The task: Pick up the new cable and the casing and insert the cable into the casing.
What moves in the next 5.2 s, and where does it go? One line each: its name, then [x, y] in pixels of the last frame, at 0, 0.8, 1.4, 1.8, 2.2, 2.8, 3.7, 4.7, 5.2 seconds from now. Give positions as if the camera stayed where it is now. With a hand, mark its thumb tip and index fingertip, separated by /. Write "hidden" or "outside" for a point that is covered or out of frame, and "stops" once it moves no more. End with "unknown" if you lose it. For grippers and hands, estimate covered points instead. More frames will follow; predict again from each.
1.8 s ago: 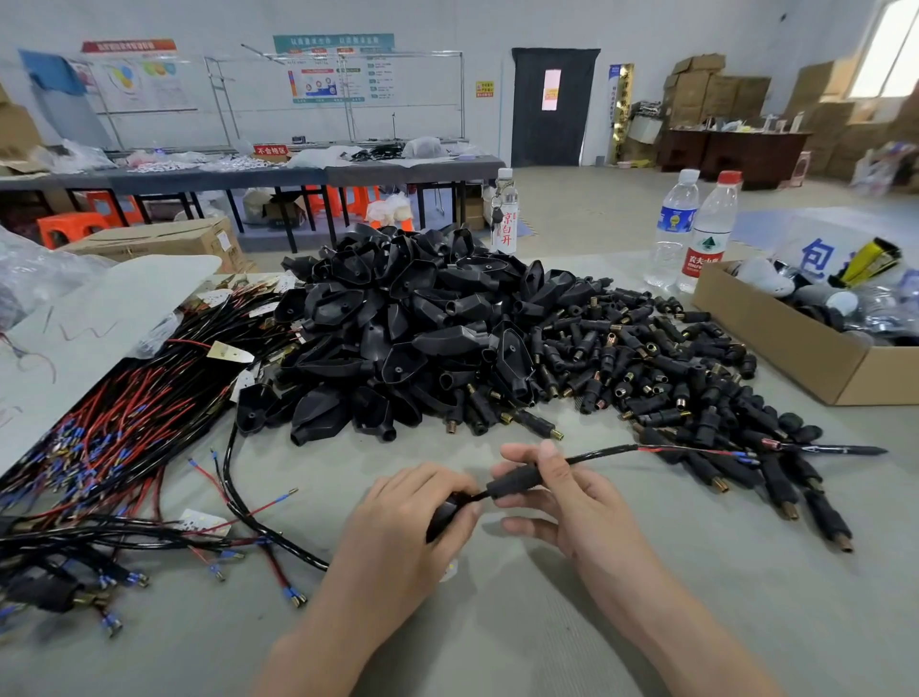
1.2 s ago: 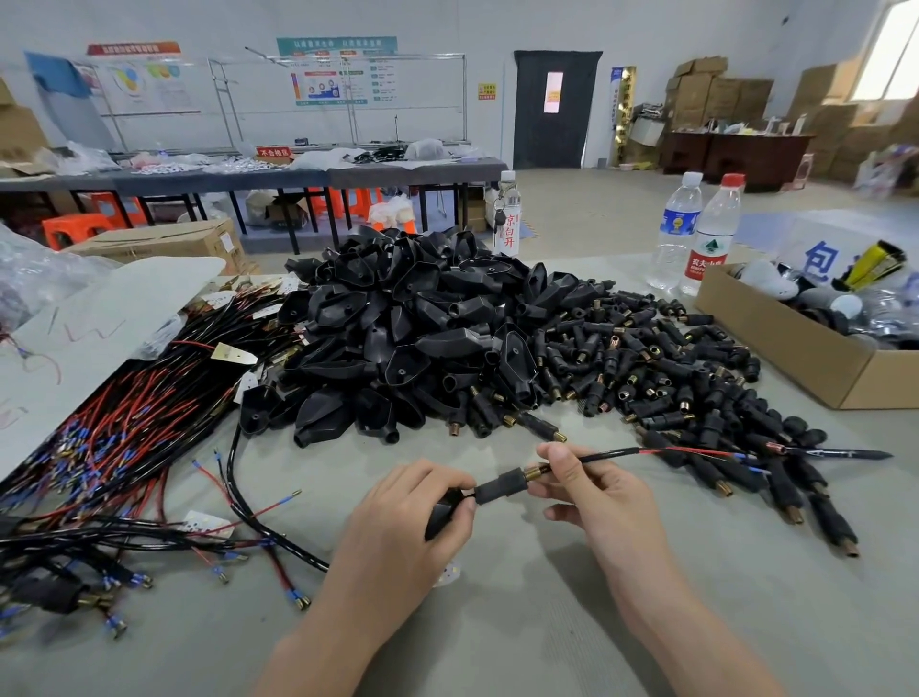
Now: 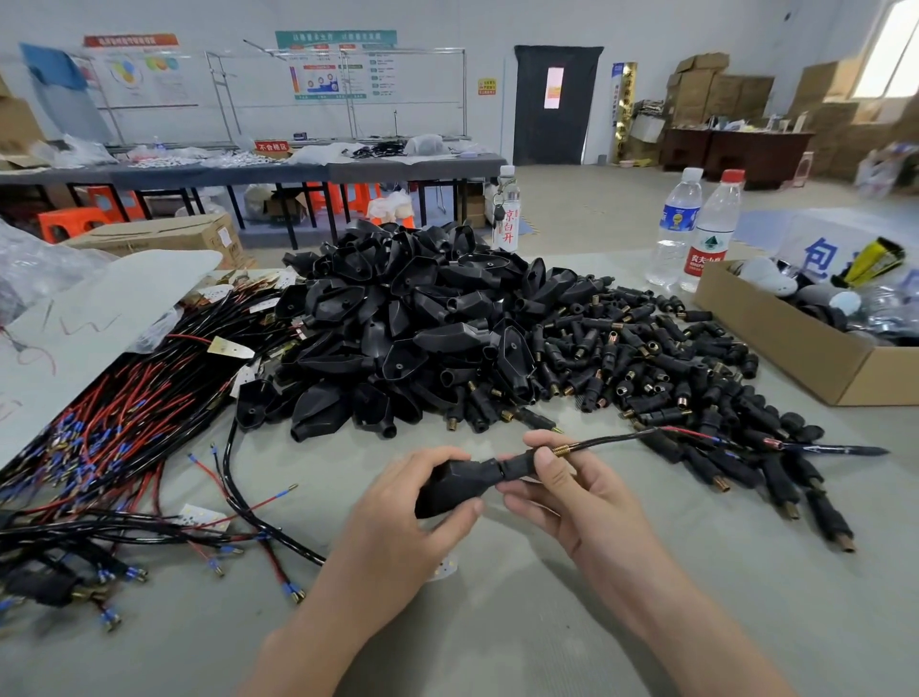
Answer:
cable assembly with black casing and stem: [485, 474] [487, 478] [483, 470] [480, 476] [480, 478] [492, 475] [496, 475] [17, 534] outside
left hand: [480, 510]/[473, 463] [479, 508]/[481, 466] [471, 496]/[467, 459] [471, 503]/[471, 467] [479, 502]/[477, 470] [482, 503]/[481, 464] [488, 505]/[489, 461] [93, 495]/[144, 507] outside
right hand: [541, 454]/[521, 438] [524, 464]/[508, 442] [551, 431]/[533, 438] [557, 441]/[545, 447] [545, 451]/[541, 449] [579, 430]/[567, 440] [563, 442]/[545, 444] [116, 495]/[85, 525] [5, 577]/outside

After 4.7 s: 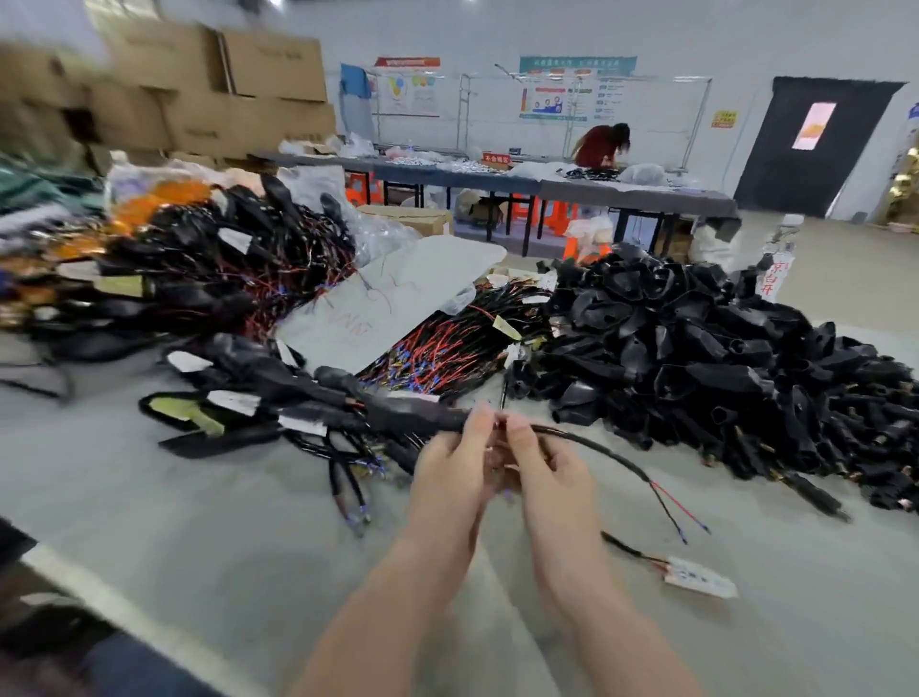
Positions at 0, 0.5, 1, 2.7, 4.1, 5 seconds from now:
cable assembly with black casing and stem: [448, 420] [365, 399] [371, 385] [371, 385] hidden hidden
black cable with small circuit board: [617, 543] [617, 543] [617, 543] [762, 487] [620, 422] [652, 455]
black plastic casing: hidden hidden hidden hidden [829, 440] [743, 486]
left hand: [489, 411]/[518, 433] [340, 342]/[310, 355] [653, 523]/[673, 507] [711, 518]/[716, 499] [670, 465]/[670, 460] [726, 489]/[718, 480]
right hand: [511, 417]/[486, 430] [441, 444]/[416, 419] [813, 523]/[792, 493] [816, 474]/[776, 473] [832, 465]/[829, 462] [755, 524]/[775, 491]

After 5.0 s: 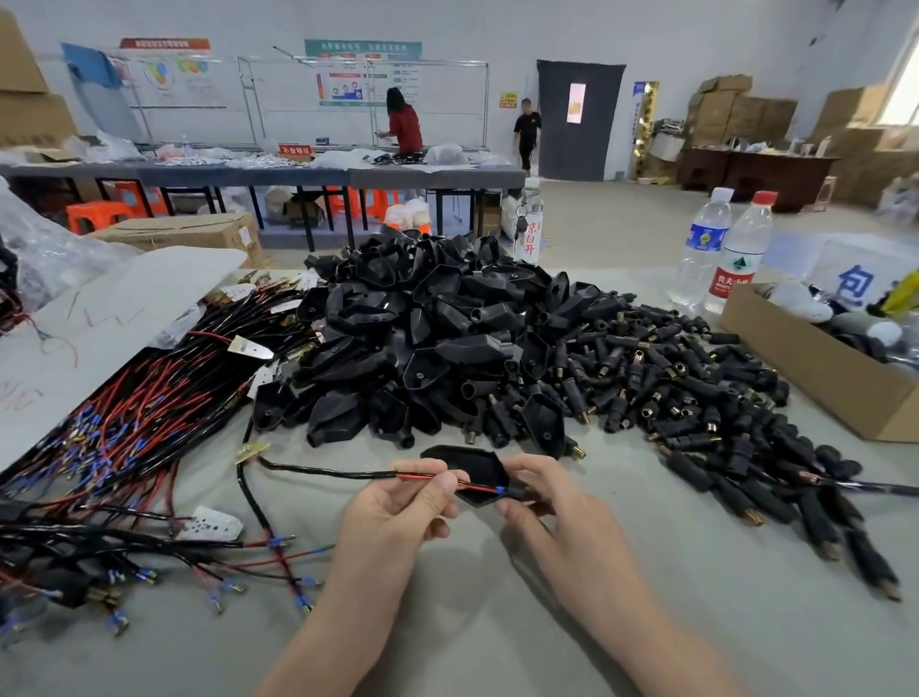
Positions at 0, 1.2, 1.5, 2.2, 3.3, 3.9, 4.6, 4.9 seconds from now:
black cable with small circuit board: [366, 474] [376, 499] [387, 482] [401, 460] [452, 449] [502, 459] [480, 498] [394, 518]
black plastic casing: [471, 471] [459, 525] [440, 509] [433, 477] [314, 449] [368, 473] [325, 517] [293, 537]
left hand: [451, 483]/[451, 472] [500, 556]/[477, 457] [479, 526]/[458, 486] [462, 488]/[442, 476] [302, 427]/[329, 431] [375, 476]/[370, 451] [422, 496]/[443, 477] [514, 513]/[512, 488]
right hand: [493, 504]/[492, 470] [505, 504]/[484, 503] [534, 482]/[514, 475] [552, 477]/[532, 473] [628, 472]/[591, 454] [675, 442]/[686, 429] [622, 452]/[618, 426] [565, 456]/[561, 425]

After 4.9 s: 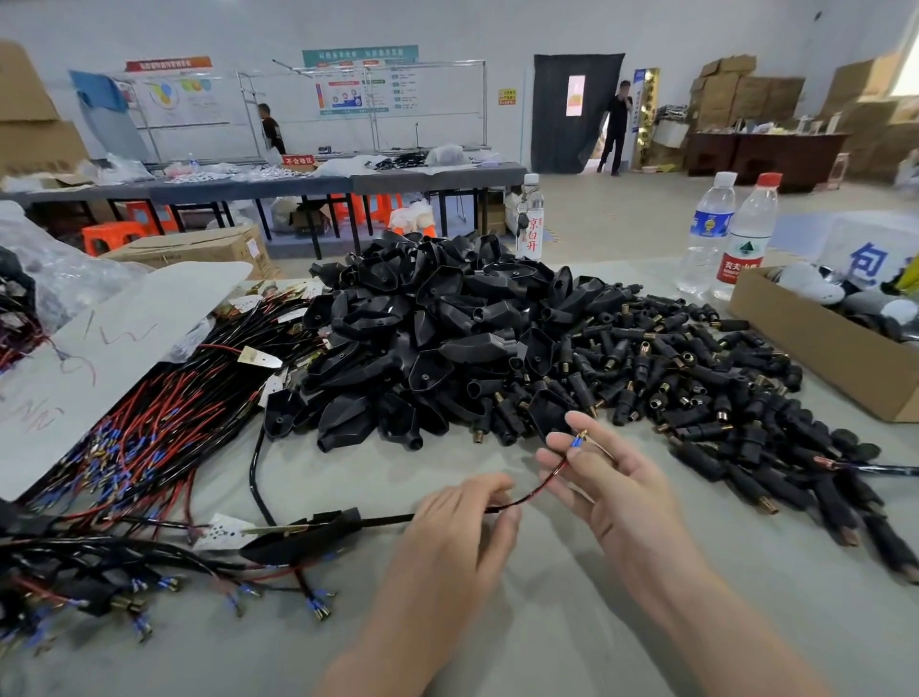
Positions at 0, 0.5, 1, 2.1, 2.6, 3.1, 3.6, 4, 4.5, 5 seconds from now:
black cable with small circuit board: [402, 519] [410, 545] [397, 549] [395, 547] [397, 550] [401, 548] [401, 550] [395, 549] [484, 528] [485, 537]
black stem with brass tip: hidden hidden hidden hidden [620, 461] [618, 462] [555, 484] [558, 488] [567, 480] [568, 476]
left hand: [521, 509]/[518, 484] [524, 474]/[530, 486] [497, 463]/[498, 472] [492, 457]/[493, 467] [513, 472]/[525, 476] [523, 482]/[532, 490] [515, 482]/[533, 480] [474, 448]/[505, 516] [486, 474]/[501, 496] [482, 477]/[486, 502]
right hand: [571, 451]/[565, 420] [583, 446]/[578, 422] [603, 460]/[593, 423] [587, 404]/[598, 393] [630, 477]/[627, 459] [630, 475]/[624, 455] [581, 484]/[576, 456] [592, 481]/[575, 469] [597, 475]/[584, 463] [597, 476]/[584, 461]

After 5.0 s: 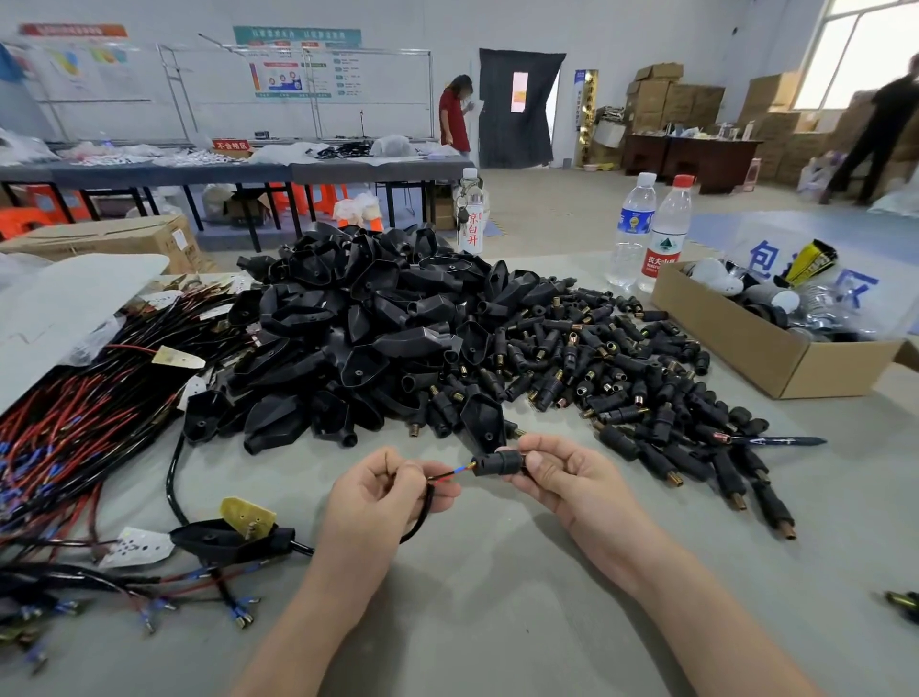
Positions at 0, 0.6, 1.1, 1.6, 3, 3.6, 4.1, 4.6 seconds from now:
black cable with small circuit board: [414, 527] [414, 527] [410, 522] [308, 553] [317, 553] [317, 557] [323, 548] [318, 543]
black stem with brass tip: [498, 463] [498, 463] [495, 464] [493, 464] [472, 464] [478, 462] [482, 461] [488, 457]
left hand: [412, 469]/[414, 493] [415, 465]/[427, 491] [416, 458]/[419, 481] [418, 454]/[403, 482] [438, 457]/[442, 478] [447, 468]/[447, 481] [446, 476]/[448, 462] [452, 475]/[446, 472]
right hand: [525, 461]/[512, 447] [525, 458]/[514, 445] [523, 459]/[514, 449] [523, 460]/[515, 450] [509, 459]/[494, 444] [515, 459]/[502, 441] stops

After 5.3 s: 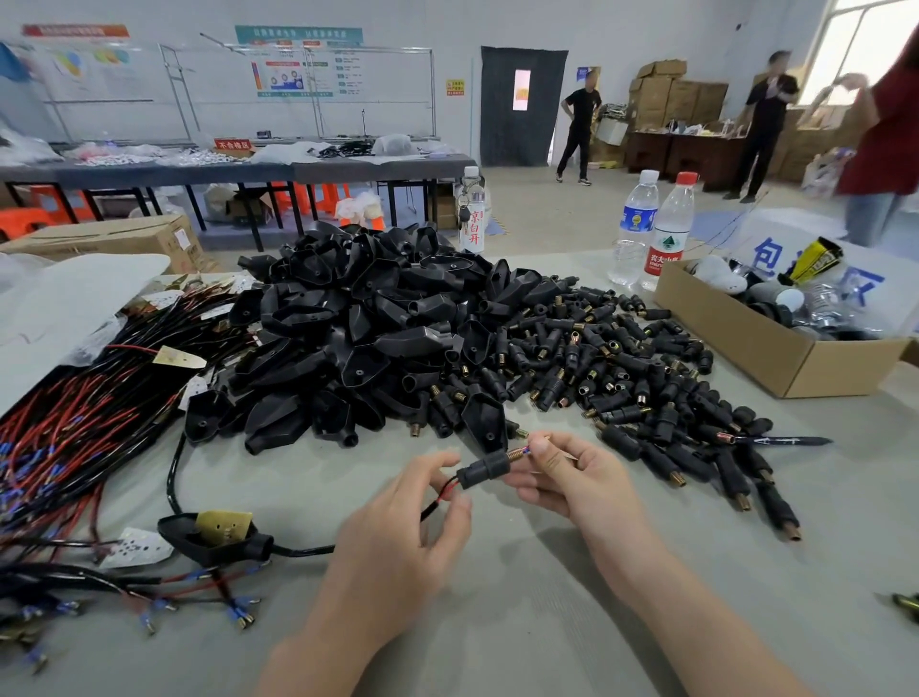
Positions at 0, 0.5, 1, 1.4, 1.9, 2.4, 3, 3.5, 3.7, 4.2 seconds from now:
black cable with small circuit board: [324, 550] [317, 555] [324, 542] [448, 490] [448, 484] [437, 492] [443, 472] [436, 481] [444, 474] [529, 454]
black plastic casing: [214, 543] [214, 543] [233, 534] [267, 530] [257, 529] [258, 530] [291, 516] [305, 520] [300, 517] [312, 516]
black stem with brass tip: [484, 470] [471, 481] [474, 476] [503, 462] [497, 465] [486, 469] [497, 458] [478, 469] [487, 464] [473, 476]
left hand: [470, 502]/[465, 470] [470, 499]/[468, 488] [471, 497]/[467, 478] [461, 488]/[456, 490] [448, 488]/[450, 489] [455, 491]/[449, 482] [424, 478]/[420, 482] [436, 480]/[434, 488] [425, 479]/[424, 486] [436, 482]/[435, 490]
right hand: [529, 435]/[515, 444] [529, 434]/[519, 441] [505, 450]/[475, 451] [527, 440]/[503, 435] [521, 444]/[499, 443] [511, 454]/[488, 445] [524, 441]/[503, 431] [508, 453]/[488, 444] [515, 451]/[496, 439] [506, 467]/[484, 453]

